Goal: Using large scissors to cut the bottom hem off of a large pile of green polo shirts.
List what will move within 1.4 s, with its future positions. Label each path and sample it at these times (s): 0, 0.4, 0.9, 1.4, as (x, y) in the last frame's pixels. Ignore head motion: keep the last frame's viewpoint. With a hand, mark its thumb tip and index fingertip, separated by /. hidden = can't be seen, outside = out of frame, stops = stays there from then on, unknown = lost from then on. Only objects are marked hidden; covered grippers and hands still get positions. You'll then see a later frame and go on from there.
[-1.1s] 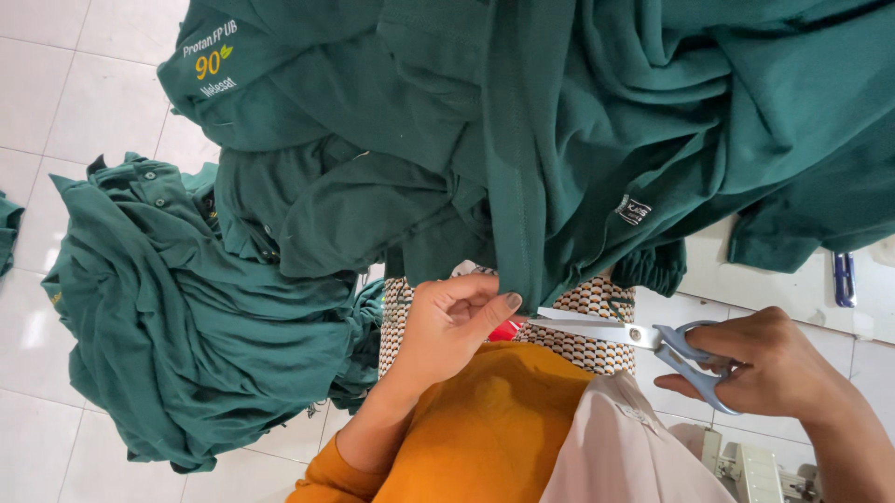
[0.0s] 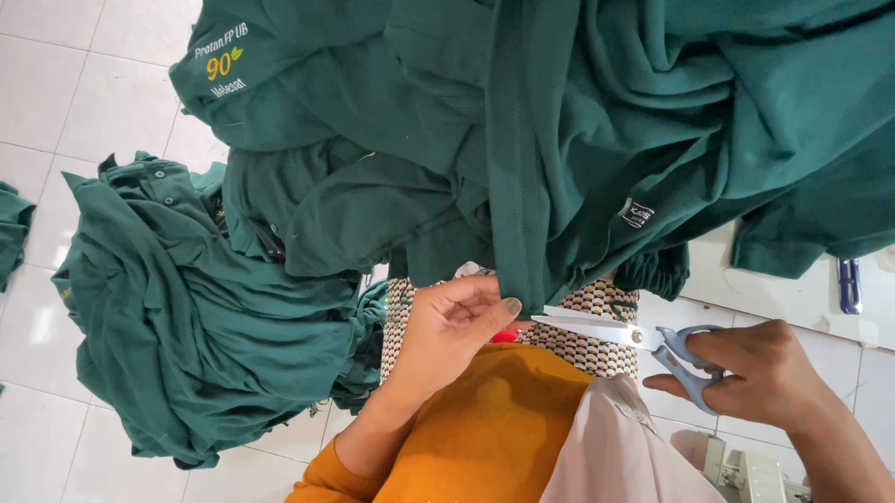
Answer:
right hand: (654, 386)/(715, 372) (654, 375)/(709, 373) (643, 383)/(699, 362) (639, 359)/(695, 341)

